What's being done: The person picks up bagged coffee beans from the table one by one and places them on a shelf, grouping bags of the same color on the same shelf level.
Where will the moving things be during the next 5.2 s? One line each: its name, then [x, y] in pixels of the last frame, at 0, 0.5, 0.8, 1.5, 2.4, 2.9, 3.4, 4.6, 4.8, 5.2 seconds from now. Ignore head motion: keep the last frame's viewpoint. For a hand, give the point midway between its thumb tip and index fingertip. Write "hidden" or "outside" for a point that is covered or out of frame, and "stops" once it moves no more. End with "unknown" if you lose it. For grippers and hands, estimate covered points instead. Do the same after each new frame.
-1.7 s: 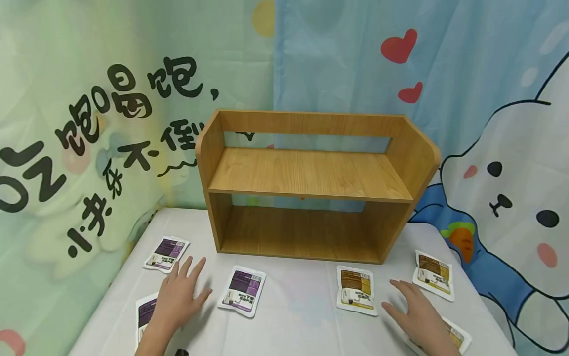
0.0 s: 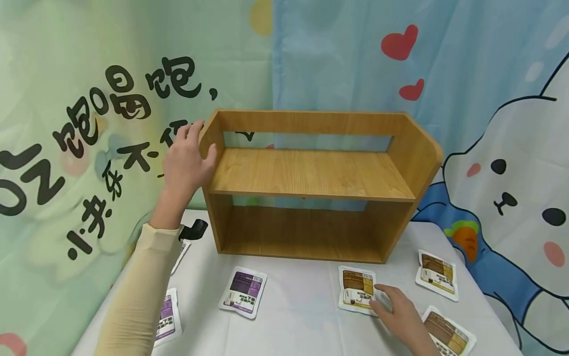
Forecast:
yellow-brown coffee bag: [357, 290] [357, 290] [357, 290] [357, 288] [326, 269] [307, 237] [289, 192] [244, 160] stops
right hand: [385, 285] [389, 279] [378, 277] [365, 276] [337, 253] [320, 225] [304, 182] [262, 152] stops

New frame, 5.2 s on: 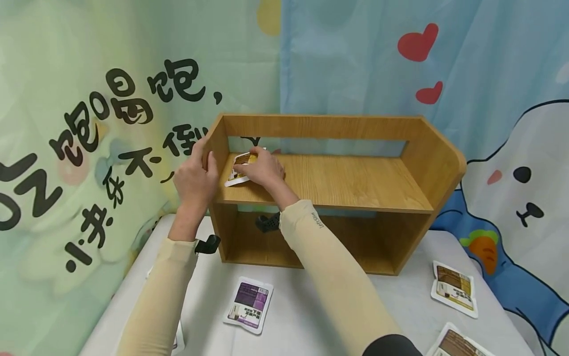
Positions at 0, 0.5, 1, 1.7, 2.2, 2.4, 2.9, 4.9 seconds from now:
right hand: [265, 159] [263, 162] [264, 165] [268, 164] [283, 181] [297, 196] [349, 239] unknown

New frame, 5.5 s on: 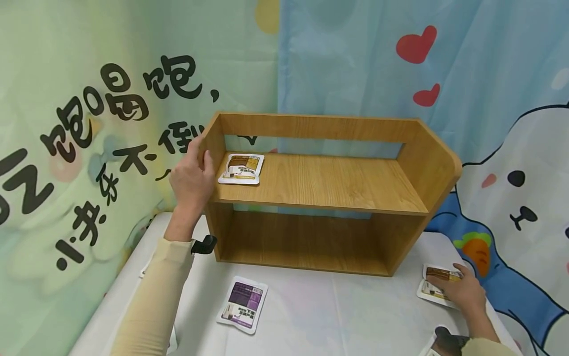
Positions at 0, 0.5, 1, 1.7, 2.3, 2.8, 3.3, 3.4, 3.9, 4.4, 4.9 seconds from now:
yellow-brown coffee bag: hidden [445, 284] [451, 280] [431, 258] [353, 197] [321, 175] [302, 163] [302, 165] [307, 170] stops

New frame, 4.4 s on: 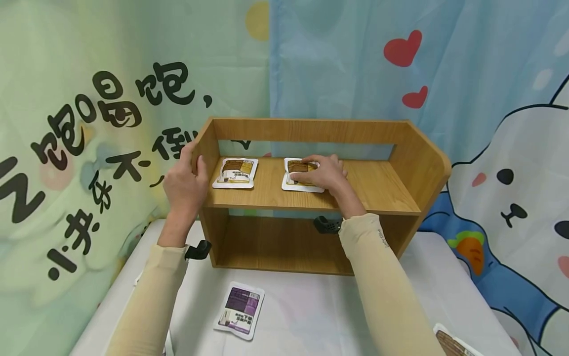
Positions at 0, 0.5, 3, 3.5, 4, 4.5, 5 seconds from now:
yellow-brown coffee bag: [454, 347] [454, 347] hidden hidden hidden [410, 296] [414, 265]

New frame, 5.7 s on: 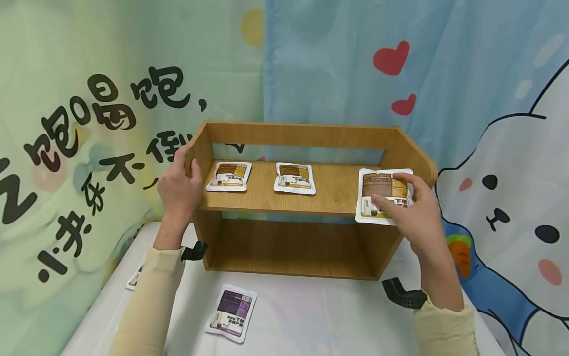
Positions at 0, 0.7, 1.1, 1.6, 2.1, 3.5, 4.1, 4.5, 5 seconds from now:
yellow-brown coffee bag: [384, 197] [366, 170] [361, 169] [356, 172] [354, 175] [358, 180] stops
right hand: [398, 183] [377, 160] [372, 160] [367, 165] [364, 168] [368, 174] [371, 165] [389, 144] [424, 139]

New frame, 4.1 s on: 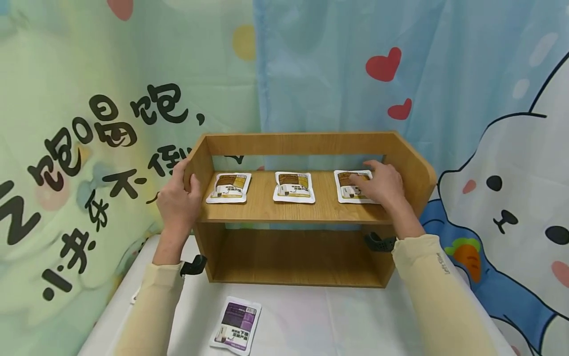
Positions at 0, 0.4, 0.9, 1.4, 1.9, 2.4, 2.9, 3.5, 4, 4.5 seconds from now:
purple coffee bag: [236, 325] [236, 325] [236, 325] [236, 325] [236, 325] [236, 325] [236, 325] [237, 326] [242, 302] [251, 269]
left hand: [215, 167] [216, 168] [215, 168] [210, 180] [205, 231] [241, 285] [261, 305] [268, 308] [270, 285] [276, 254]
right hand: [371, 170] [387, 149] [421, 143] [425, 161] [428, 166] stops

